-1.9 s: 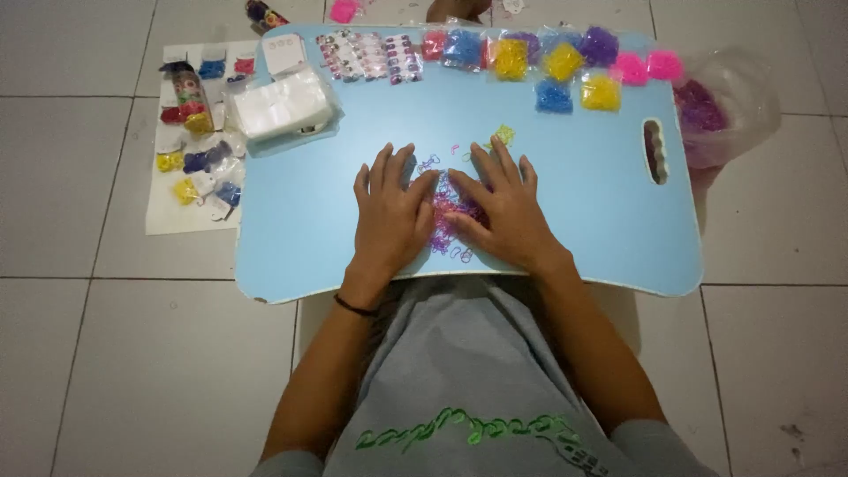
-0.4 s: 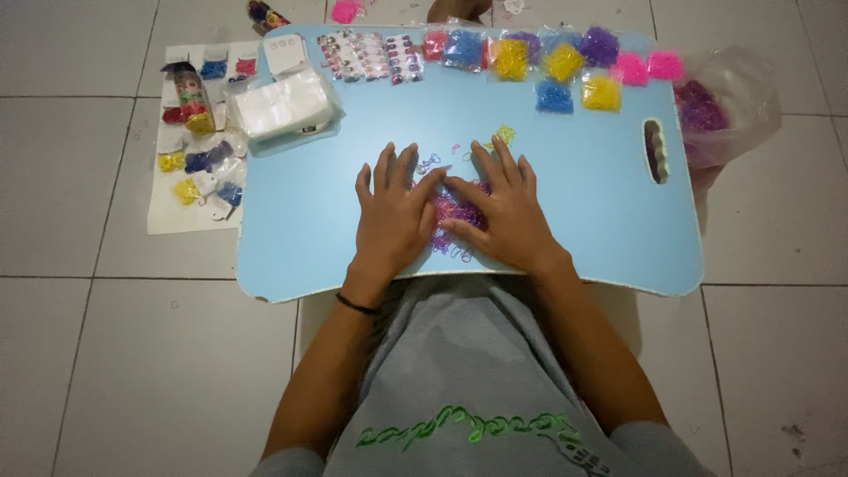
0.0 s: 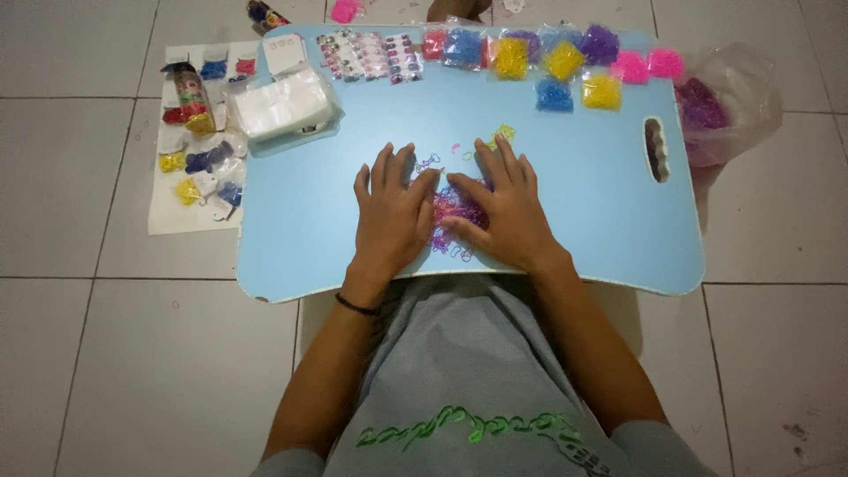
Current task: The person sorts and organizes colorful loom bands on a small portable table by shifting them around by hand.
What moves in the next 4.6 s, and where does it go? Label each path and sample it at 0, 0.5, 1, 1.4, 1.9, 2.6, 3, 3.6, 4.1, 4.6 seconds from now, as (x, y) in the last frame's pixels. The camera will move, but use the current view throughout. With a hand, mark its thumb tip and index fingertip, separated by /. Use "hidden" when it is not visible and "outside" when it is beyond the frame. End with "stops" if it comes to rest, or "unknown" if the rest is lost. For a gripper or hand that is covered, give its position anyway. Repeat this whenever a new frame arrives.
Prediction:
left hand: (433, 195)/(440, 173) (423, 186)/(429, 174) (418, 186)/(423, 171) (424, 190)/(431, 171) (428, 192)/(435, 172) (422, 188)/(425, 172) (427, 188)/(429, 172) (426, 190)/(430, 172) (423, 188)/(427, 174) (425, 192)/(433, 180)
right hand: (440, 223)/(445, 178) (440, 221)/(446, 170) (439, 225)/(438, 174) (438, 226)/(437, 173) (437, 230)/(436, 175) (437, 224)/(440, 175) (438, 225)/(441, 179) (436, 216)/(441, 165) (445, 204)/(458, 162) (439, 220)/(444, 179)

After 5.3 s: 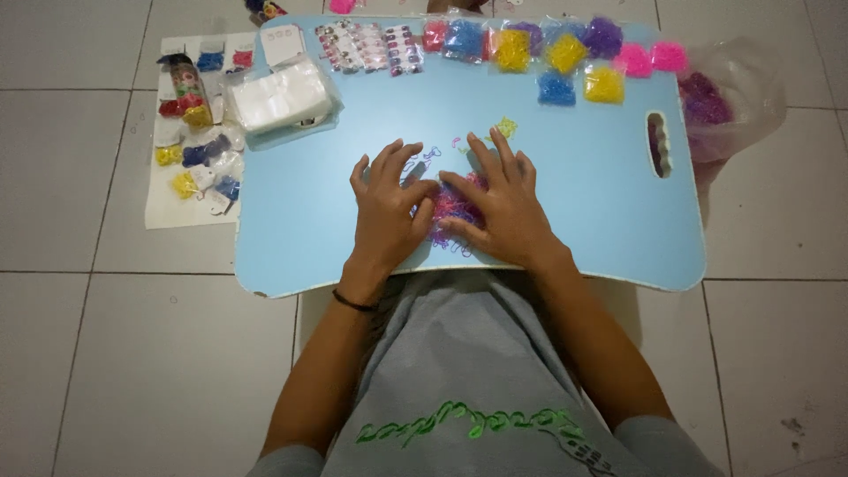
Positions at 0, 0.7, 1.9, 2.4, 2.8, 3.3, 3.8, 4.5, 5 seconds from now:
left hand: (435, 192)/(440, 189) (431, 189)/(434, 186) (423, 184)/(430, 182) (424, 184)/(430, 178) (425, 182)/(430, 174) (431, 188)/(436, 185) (431, 189)/(440, 177) (426, 185)/(433, 170) (423, 182)/(432, 174)

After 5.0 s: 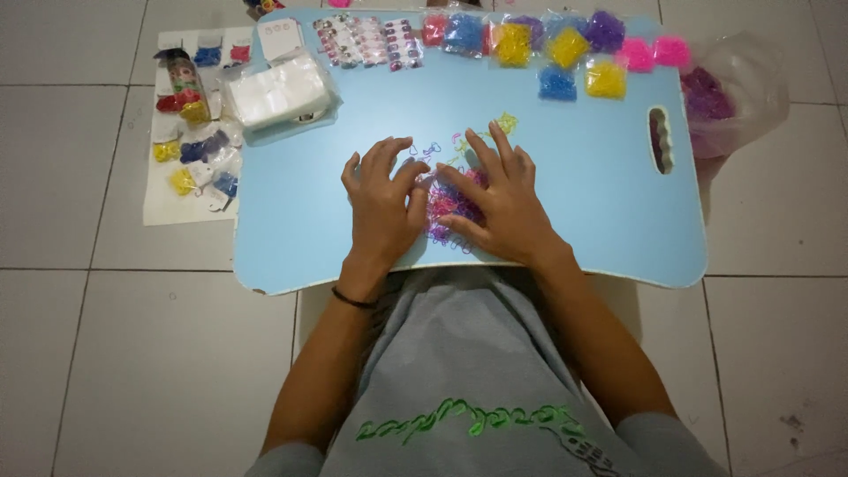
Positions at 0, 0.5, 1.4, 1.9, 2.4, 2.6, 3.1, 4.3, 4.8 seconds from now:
right hand: (438, 221)/(433, 168) (436, 224)/(439, 189) (438, 223)/(432, 185) (439, 221)/(436, 193) (436, 224)/(433, 176) (435, 221)/(436, 174) (437, 218)/(439, 172) (435, 224)/(436, 174) (434, 229)/(429, 176)

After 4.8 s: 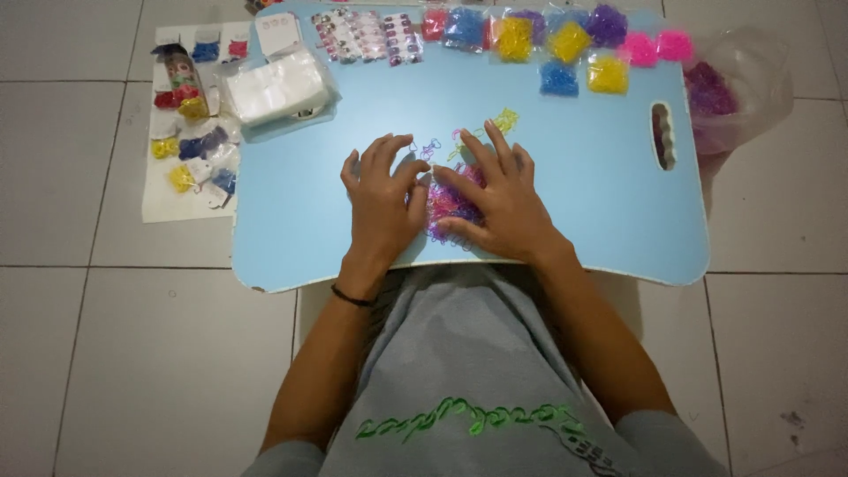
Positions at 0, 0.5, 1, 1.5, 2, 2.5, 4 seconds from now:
right hand: (435, 227)/(430, 173) (441, 211)/(444, 167) (439, 205)/(440, 158) (460, 176)/(473, 141) (459, 177)/(470, 143) (457, 180)/(470, 145) (435, 220)/(435, 171)

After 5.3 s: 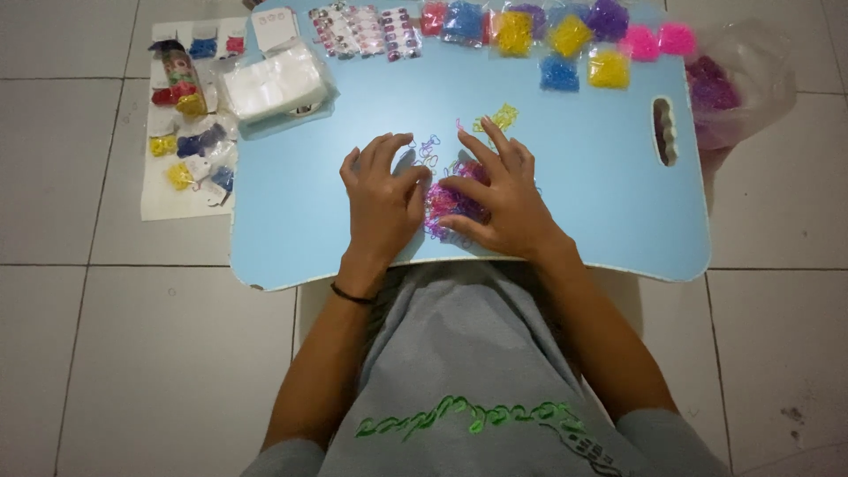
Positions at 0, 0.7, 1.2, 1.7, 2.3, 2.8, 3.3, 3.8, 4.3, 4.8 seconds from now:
left hand: (424, 174)/(431, 177) (424, 181)/(434, 170) (424, 180)/(435, 167) (434, 186)/(446, 167) (439, 190)/(451, 175) (443, 192)/(454, 177) (437, 185)/(450, 163) (432, 183)/(440, 167) stops
right hand: (435, 224)/(436, 187) (437, 212)/(443, 165) (436, 217)/(435, 164) (441, 202)/(455, 158) (444, 199)/(457, 171) (445, 194)/(456, 160) (442, 202)/(446, 155) (450, 188)/(456, 154) (456, 177)/(466, 143) (464, 171)/(486, 139)

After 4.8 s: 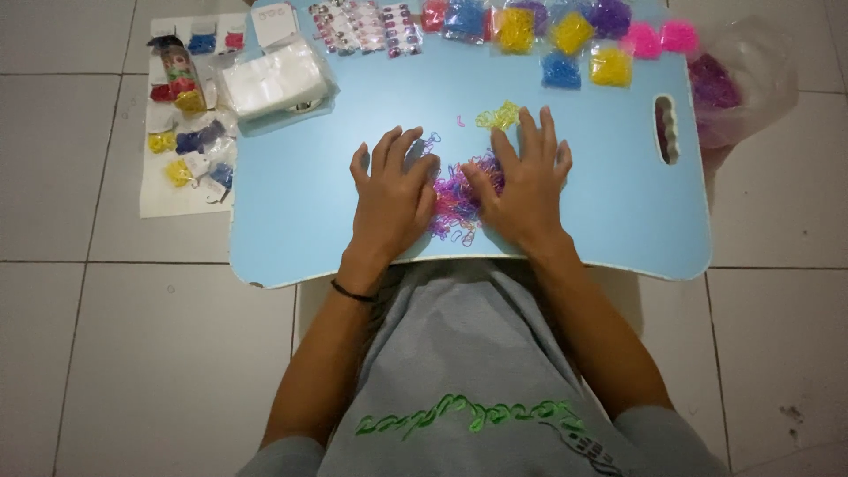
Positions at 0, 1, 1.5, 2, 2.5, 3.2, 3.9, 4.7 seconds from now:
left hand: (431, 179)/(439, 163) (424, 173)/(433, 162) (413, 175)/(424, 184) (422, 178)/(434, 178) (419, 175)/(430, 174) (422, 174)/(429, 169) (424, 174)/(433, 167) (429, 177)/(438, 164)
right hand: (465, 168)/(487, 135) (464, 177)/(478, 154) (461, 185)/(468, 149) (448, 202)/(451, 157) (439, 222)/(437, 172) (438, 220)/(436, 172) (438, 224)/(435, 184) (436, 216)/(437, 161)

